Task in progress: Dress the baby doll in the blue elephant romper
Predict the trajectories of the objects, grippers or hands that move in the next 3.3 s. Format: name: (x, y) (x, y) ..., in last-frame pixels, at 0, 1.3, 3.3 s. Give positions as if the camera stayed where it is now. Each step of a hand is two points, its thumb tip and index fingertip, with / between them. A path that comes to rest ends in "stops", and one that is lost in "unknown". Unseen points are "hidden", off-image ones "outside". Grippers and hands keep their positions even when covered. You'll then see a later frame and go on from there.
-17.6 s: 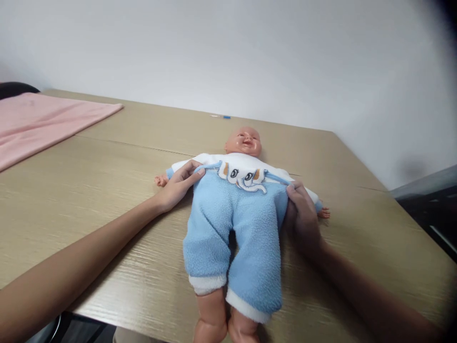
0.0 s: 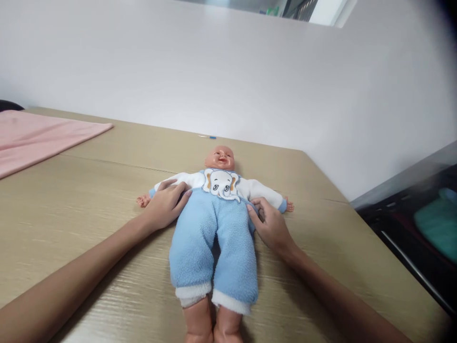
blue elephant romper: (216, 232) (216, 231) (205, 235)
left hand: (191, 192)/(185, 198) (190, 192)/(187, 197) (226, 171)/(227, 165)
right hand: (247, 205)/(249, 208) (250, 201)/(249, 205) (260, 219)/(265, 203)

